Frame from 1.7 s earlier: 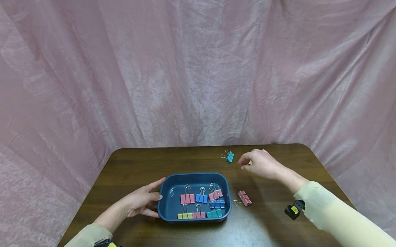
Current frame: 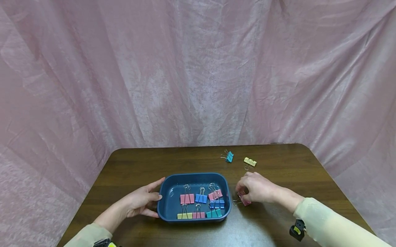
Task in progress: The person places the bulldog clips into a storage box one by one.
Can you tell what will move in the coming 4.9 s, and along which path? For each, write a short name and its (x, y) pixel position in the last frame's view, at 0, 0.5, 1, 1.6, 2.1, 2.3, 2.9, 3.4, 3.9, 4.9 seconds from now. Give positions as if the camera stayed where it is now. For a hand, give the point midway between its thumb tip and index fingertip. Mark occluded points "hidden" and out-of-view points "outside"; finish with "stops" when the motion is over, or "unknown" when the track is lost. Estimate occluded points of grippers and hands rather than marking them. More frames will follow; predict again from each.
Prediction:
pink bulldog clip: (244, 199) (244, 199) (244, 199) (240, 199) (244, 198) (245, 197) (248, 192) (248, 186) (248, 181) hidden
right hand: (239, 196) (239, 197) (239, 197) (242, 193) (242, 190) (242, 188) (246, 182) (247, 177) (248, 170) unknown

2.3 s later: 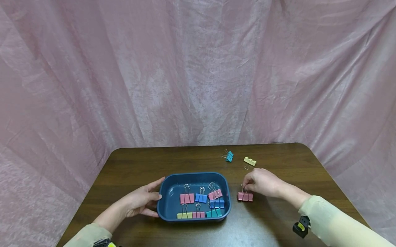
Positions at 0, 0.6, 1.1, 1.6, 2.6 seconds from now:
pink bulldog clip: (245, 196) (248, 191) (248, 186) (248, 180) hidden
right hand: (242, 187) (246, 182) (247, 176) (248, 170) unknown

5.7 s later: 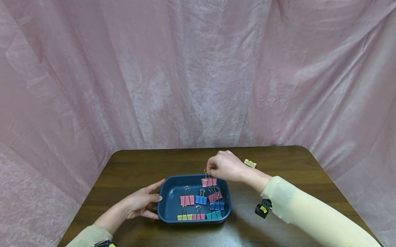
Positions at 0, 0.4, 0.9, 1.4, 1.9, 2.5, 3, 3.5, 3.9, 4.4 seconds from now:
pink bulldog clip: (209, 182) (206, 186) (203, 192) (202, 196) (203, 198) (203, 201) (202, 204) stops
right hand: (207, 172) (204, 176) (201, 182) (201, 187) (202, 189) (202, 192) (201, 194) (206, 188) (214, 180) unknown

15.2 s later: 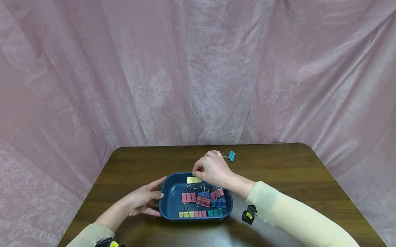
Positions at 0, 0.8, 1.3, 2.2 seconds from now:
yellow bulldog clip: (194, 180) (190, 195) (188, 200) (187, 203)
right hand: (192, 173) (186, 184) (186, 186) unknown

